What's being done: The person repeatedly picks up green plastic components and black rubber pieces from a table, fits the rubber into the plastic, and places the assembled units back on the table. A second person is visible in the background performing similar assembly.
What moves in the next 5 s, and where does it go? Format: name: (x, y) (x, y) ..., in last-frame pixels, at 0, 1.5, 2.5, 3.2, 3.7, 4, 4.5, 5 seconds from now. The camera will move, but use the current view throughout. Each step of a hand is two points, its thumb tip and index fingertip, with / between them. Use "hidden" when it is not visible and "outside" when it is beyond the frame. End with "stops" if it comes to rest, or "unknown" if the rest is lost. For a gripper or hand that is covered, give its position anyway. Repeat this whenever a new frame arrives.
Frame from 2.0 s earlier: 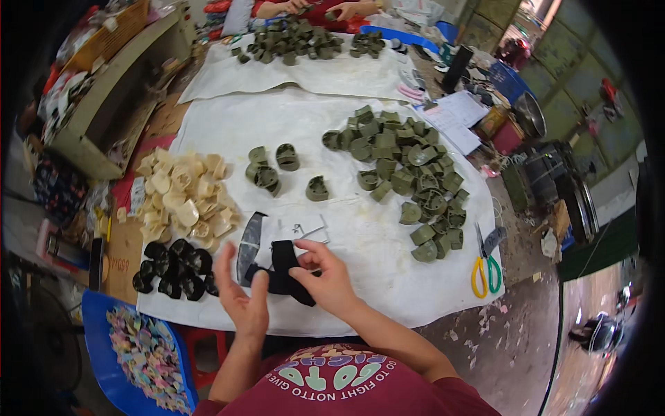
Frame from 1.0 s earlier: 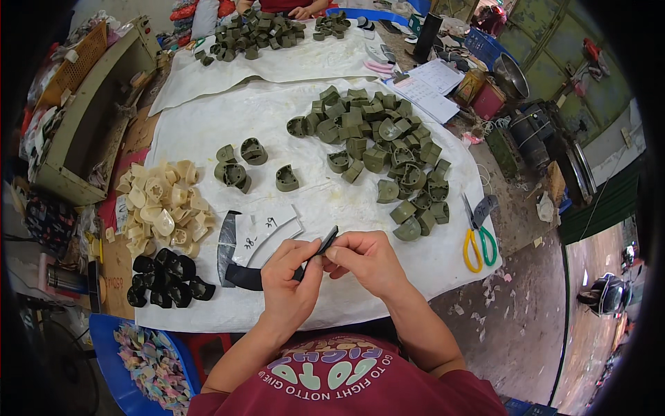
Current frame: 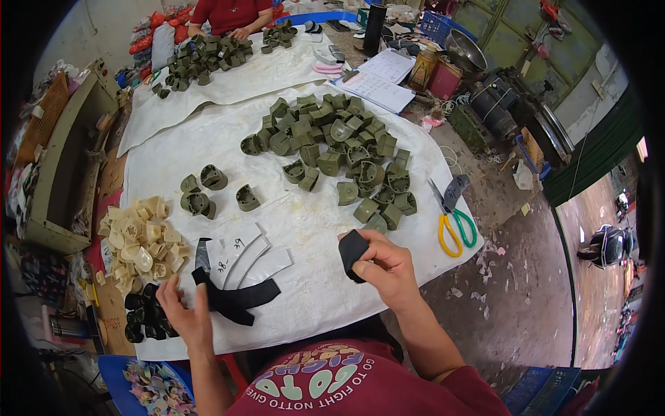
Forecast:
black curved strip: (352, 253) (407, 241) (428, 243) (413, 242) (429, 245) (416, 245) (421, 243) (417, 247)
green plastic heel block: (309, 179) (209, 171) stops
green plastic heel block: (294, 172) (294, 172) (171, 159) (188, 186) stops
green plastic heel block: (251, 145) (251, 145) (251, 145) (252, 143) (190, 144) (195, 195) stops
green plastic heel block: (264, 139) (264, 139) (264, 139) (264, 139) (264, 139) (264, 139) (267, 139) (268, 164)
left hand: (200, 289)/(190, 281) (202, 167)/(200, 167) (184, 161)/(175, 153) (247, 147)/(237, 133) (196, 156)/(191, 136) (191, 205)/(194, 178) (263, 155)/(257, 134) (259, 175)/(266, 153)
right hand: (352, 270)/(353, 268) (412, 239)/(409, 235) (435, 240)/(430, 235) (419, 239)/(417, 237) (433, 242)/(430, 239) (423, 242)/(420, 240) (424, 242)/(423, 237) (421, 247)/(419, 240)

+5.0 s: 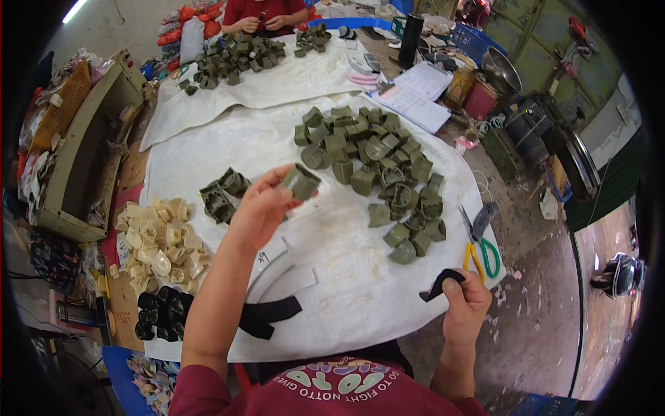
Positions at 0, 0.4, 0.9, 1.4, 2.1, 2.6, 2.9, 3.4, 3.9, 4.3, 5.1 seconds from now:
black curved strip: (444, 281) (453, 296) (409, 311) (389, 281) (453, 280) (466, 288) (462, 295) (452, 292) (390, 303) (338, 320) (341, 313)
green plastic heel block: (300, 182) (352, 299) (350, 315) (358, 333) (347, 285) (347, 284) (347, 284) (347, 284) (344, 292) (315, 286) (324, 303)
left hand: (290, 193)/(298, 168) (345, 323)/(358, 300) (346, 317)/(351, 294) (349, 340)/(355, 311) (337, 282)/(352, 274) (328, 354)/(328, 321) (305, 371)/(304, 340) (304, 347)/(292, 321) (341, 312)/(334, 269) (303, 297)/(320, 270) (321, 321)/(325, 264)
right hand: (448, 282)/(447, 274) (456, 298)/(457, 286) (416, 309)/(412, 290) (394, 278)/(396, 252) (459, 278)/(468, 252) (472, 287)/(483, 263) (470, 291)/(481, 267) (457, 290)/(468, 265) (398, 300)/(402, 260) (348, 316)/(338, 268) (351, 310)/(337, 267)

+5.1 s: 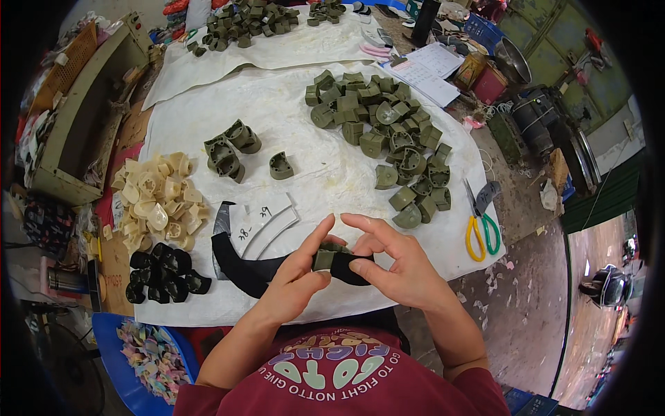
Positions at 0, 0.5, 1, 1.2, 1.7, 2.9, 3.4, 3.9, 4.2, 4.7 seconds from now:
black curved strip: (348, 268) (360, 252) (378, 249) (387, 234) (392, 240) (394, 242) (384, 243) (380, 275) (377, 271) (352, 252)
green plastic heel block: (329, 258) (328, 251) (349, 259) (359, 269) (357, 272) (355, 262) (350, 258) (359, 275) (363, 263) (352, 260)
left hand: (325, 278)/(332, 218) (341, 263)/(312, 204) (358, 280)/(323, 212) (363, 290)/(333, 217) (366, 286)/(325, 209) (355, 286)/(347, 236) (356, 278)/(341, 242) (360, 298)/(360, 264) (357, 287)/(354, 244) (349, 283)/(354, 239)
right hand: (358, 266)/(346, 219) (365, 259)/(368, 215) (383, 249)/(366, 239) (386, 252)/(371, 240) (378, 256)/(375, 242) (374, 263)/(377, 243) (367, 265)/(367, 242) (373, 261)/(375, 253) (377, 265)/(379, 257) (355, 280)/(360, 266)

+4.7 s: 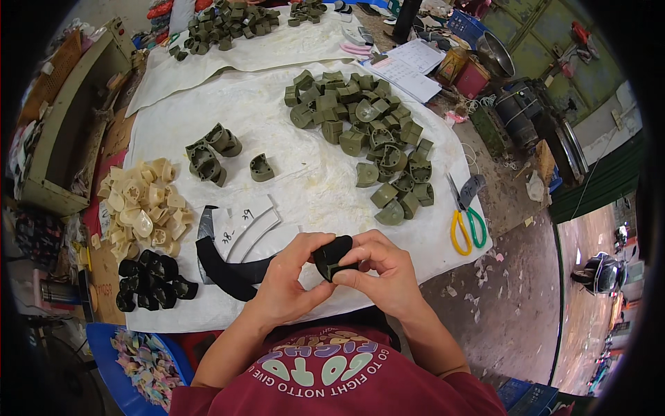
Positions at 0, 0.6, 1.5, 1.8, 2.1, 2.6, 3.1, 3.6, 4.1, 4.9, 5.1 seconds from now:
black curved strip: (334, 251) (331, 247) (321, 243) (319, 228) (311, 246) (319, 258) (304, 254) (311, 255) (317, 253) (319, 271) (312, 266)
green plastic heel block: (335, 259) (332, 249) (329, 246) (321, 243) (321, 239) (326, 254) (320, 246) (319, 257) (325, 246) (317, 256) (310, 256)
left hand: (333, 282)/(335, 238) (328, 274)/(326, 229) (294, 239)/(320, 225) (323, 259)/(313, 219) (331, 264)/(318, 216) (334, 271)/(319, 233) (327, 267)/(307, 234) (317, 270)/(315, 235) (335, 274)/(309, 215) (298, 260)/(295, 205) (291, 257)/(289, 205)
right hand: (339, 279)/(342, 265) (336, 269)/(347, 257) (339, 238)/(336, 228) (334, 242)/(322, 223) (329, 237)/(315, 220) (334, 230)/(318, 228) (324, 255)/(319, 221) (329, 243)/(317, 219) (342, 223)/(322, 214) (304, 286)/(294, 235) (296, 275)/(289, 233)

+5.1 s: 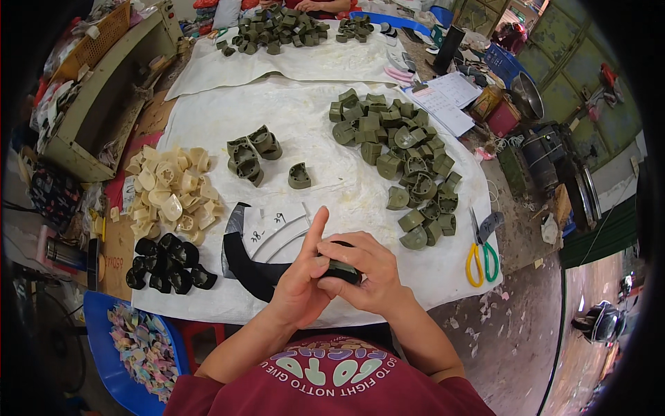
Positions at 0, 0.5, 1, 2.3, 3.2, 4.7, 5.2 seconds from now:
black curved strip: (341, 276) (329, 267) (173, 243) hidden hidden hidden hidden
black curved strip: (244, 270) (244, 270) (244, 270) (314, 240) (351, 274) (397, 262) (425, 273)
stack of black curved strips: (244, 271) (244, 271) (244, 271) (312, 242) (343, 265) (271, 249) (271, 249)
green plastic heel block: (341, 266) (332, 262) (173, 243) hidden hidden hidden hidden
green plastic heel block: (412, 220) (412, 220) (412, 220) (412, 220) (412, 220) (363, 236) (345, 264)
left hand: (324, 264)/(325, 215) (324, 255)/(321, 210) (184, 232)/(180, 224) (319, 248)/(320, 233) (335, 253)/(343, 253) (347, 245)/(356, 220) (336, 277)/(352, 263)
right hand: (324, 282)/(327, 241) (348, 252)/(332, 236) (354, 265)/(350, 250) (338, 260)/(342, 254) (369, 268)/(368, 270) (397, 267)/(397, 255) (425, 276)/(425, 268)

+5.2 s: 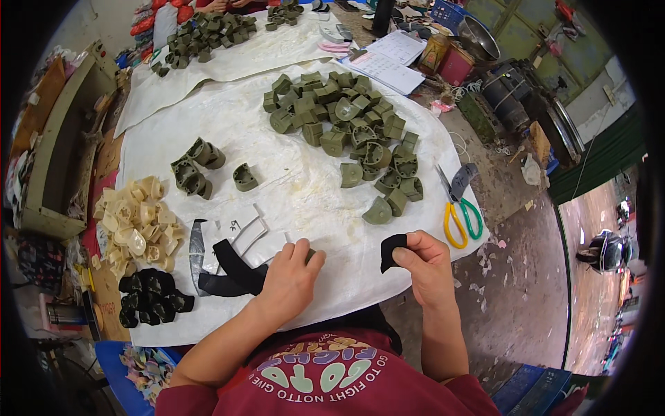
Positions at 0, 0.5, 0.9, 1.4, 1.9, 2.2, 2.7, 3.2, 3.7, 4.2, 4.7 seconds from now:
black curved strip: (392, 250) (435, 252) (428, 250) (438, 248) (346, 246) (325, 253) (302, 263) (303, 262) (315, 238) (356, 229) (355, 236)
green plastic heel block: (376, 157) (376, 157) (376, 157) (379, 153) (321, 242) (280, 232) (284, 248) (285, 247) (283, 242) (312, 267) (303, 253)
left hand: (305, 271)/(318, 253) (328, 275)/(320, 249) (294, 271)/(310, 234) (368, 169)/(391, 149) (309, 231)/(323, 220) (276, 241)/(277, 211) (257, 239)/(279, 216) (268, 248)/(274, 215) (299, 258)/(275, 208) (324, 292)/(281, 220) (318, 272)/(254, 208)
right hand: (394, 252)/(393, 244) (438, 251)/(436, 243) (436, 245)/(433, 239) (439, 249)/(441, 242) (352, 254)/(346, 246) (332, 254)/(327, 244) (309, 258)/(300, 229) (312, 258)/(305, 225) (319, 293)/(314, 262) (341, 248)/(326, 239) (327, 245)/(324, 234)

